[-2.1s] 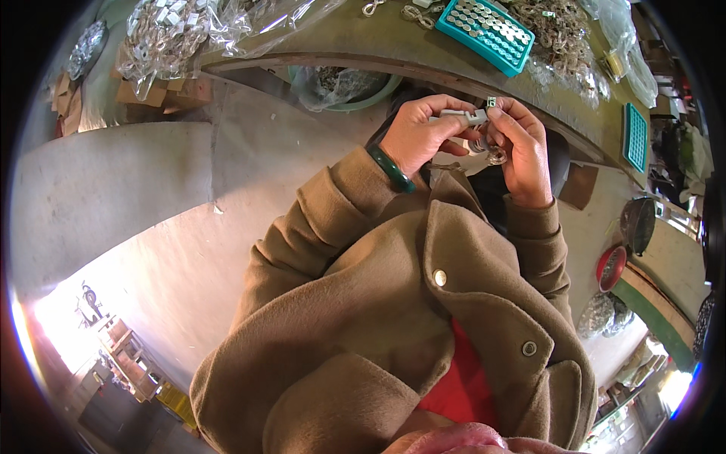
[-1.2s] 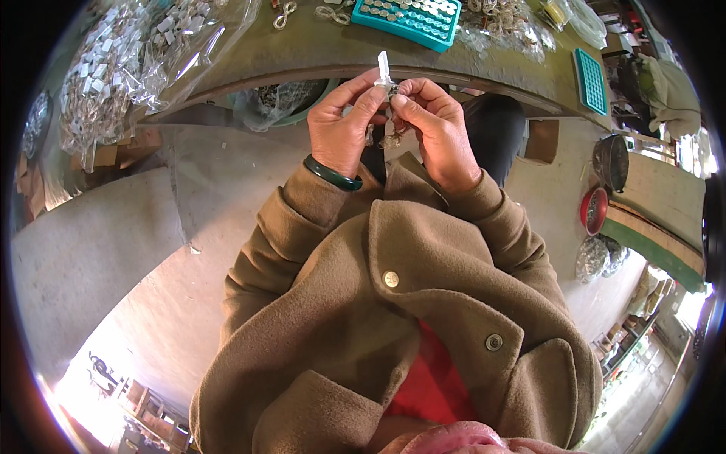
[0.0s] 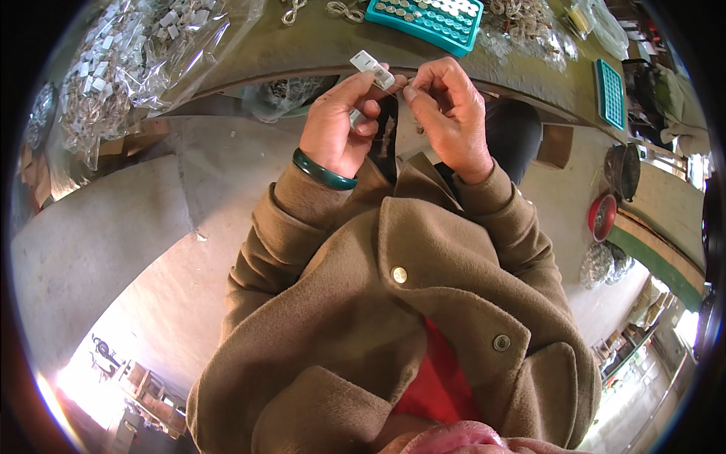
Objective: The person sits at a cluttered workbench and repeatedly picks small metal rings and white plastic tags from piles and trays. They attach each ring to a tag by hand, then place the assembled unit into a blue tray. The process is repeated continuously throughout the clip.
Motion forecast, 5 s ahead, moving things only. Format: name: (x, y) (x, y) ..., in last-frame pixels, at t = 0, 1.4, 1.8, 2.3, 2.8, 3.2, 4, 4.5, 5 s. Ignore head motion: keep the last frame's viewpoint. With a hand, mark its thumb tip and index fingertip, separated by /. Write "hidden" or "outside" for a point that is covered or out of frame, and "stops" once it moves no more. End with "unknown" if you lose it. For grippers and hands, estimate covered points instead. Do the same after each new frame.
white hinged plastic case: (373, 70) (389, 54) (382, 38) (384, 31) (388, 46) (375, 41) (400, 46) (411, 59) (426, 78)
coiled wire with small circuit board: (387, 136) (377, 121) (375, 112) (373, 108) (367, 118) (363, 110) (378, 128) (393, 140) (408, 152)
left hand: (365, 74)/(380, 68) (385, 69)/(393, 66) (375, 56)/(386, 49) (379, 47)/(388, 43) (382, 63)/(388, 52) (371, 50)/(383, 51) (394, 65)/(402, 59) (402, 79)/(404, 62) (404, 84)/(417, 83)
right hand: (413, 95)/(416, 87) (425, 19)/(423, 13) (422, 19)/(420, 14) (413, 28)/(421, 17) (400, 60)/(400, 49) (410, 14)/(416, 8) (411, 57)/(411, 47) (419, 74)/(423, 62) (428, 72)/(416, 86)

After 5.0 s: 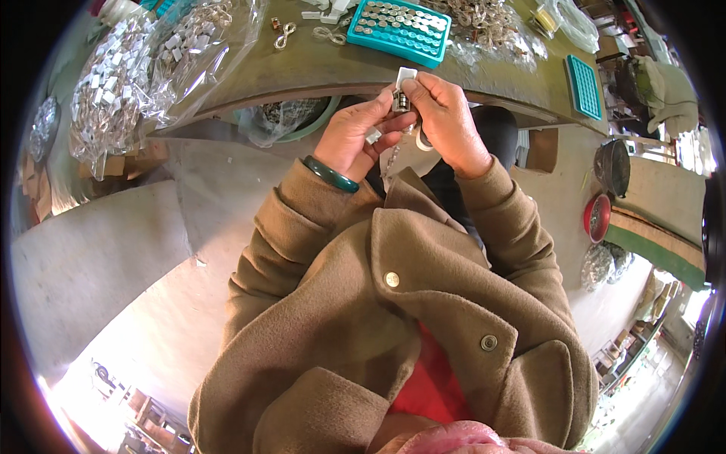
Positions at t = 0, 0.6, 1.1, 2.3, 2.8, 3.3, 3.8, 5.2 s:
white hinged plastic case: (403, 90) (408, 106) hidden (433, 110) (415, 111) (392, 96) hidden hidden
coiled wire with small circuit board: (391, 159) (419, 144) (423, 167) (414, 159) (405, 155) (374, 150) hidden hidden
coiled wire with small circuit board: (284, 36) (284, 36) (284, 36) (284, 36) (284, 36) (284, 36) hidden (361, 109)
left hand: (384, 97)/(396, 96) (388, 94)/(408, 107) (413, 108)/(425, 121) (418, 99)/(434, 113) (412, 101)/(414, 121) (388, 91)/(391, 95) (213, 16)/(212, 3) (350, 98)/(348, 95)
right hand: (404, 84)/(395, 98) (423, 118)/(404, 95) (435, 128)/(436, 102) (449, 107)/(448, 106) (434, 111)/(432, 103) (414, 98)/(410, 86) (447, 71)/(436, 61) (384, 80)/(379, 72)

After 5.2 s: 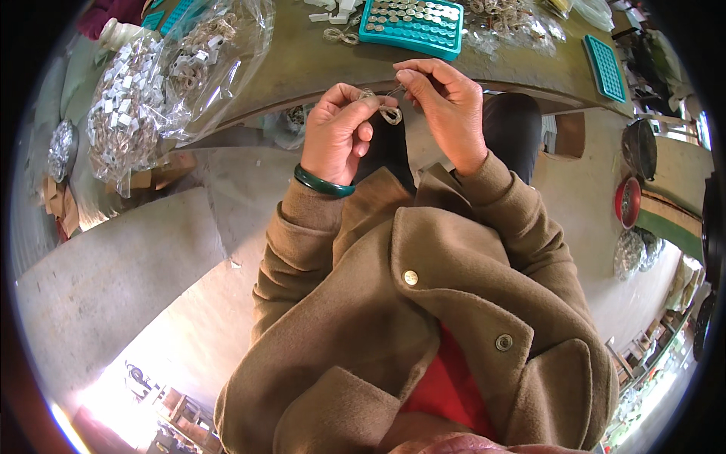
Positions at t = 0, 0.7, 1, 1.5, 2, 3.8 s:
coiled wire with small circuit board: (382, 108) (388, 98) (396, 93) (397, 99) (403, 122) (408, 128)
white hinged plastic case: hidden hidden hidden hidden (319, 24) (381, 82)
left hand: (370, 99)/(367, 96) (393, 101)/(395, 103) (395, 100)/(393, 100) (333, 43)/(336, 30) (311, 33)/(306, 27) (379, 89)/(382, 84)
right hand: (402, 78)/(396, 69) (417, 79)/(413, 70) (409, 92)/(407, 87) (426, 70)/(423, 70) (407, 83)/(411, 85) (405, 105)/(401, 94)

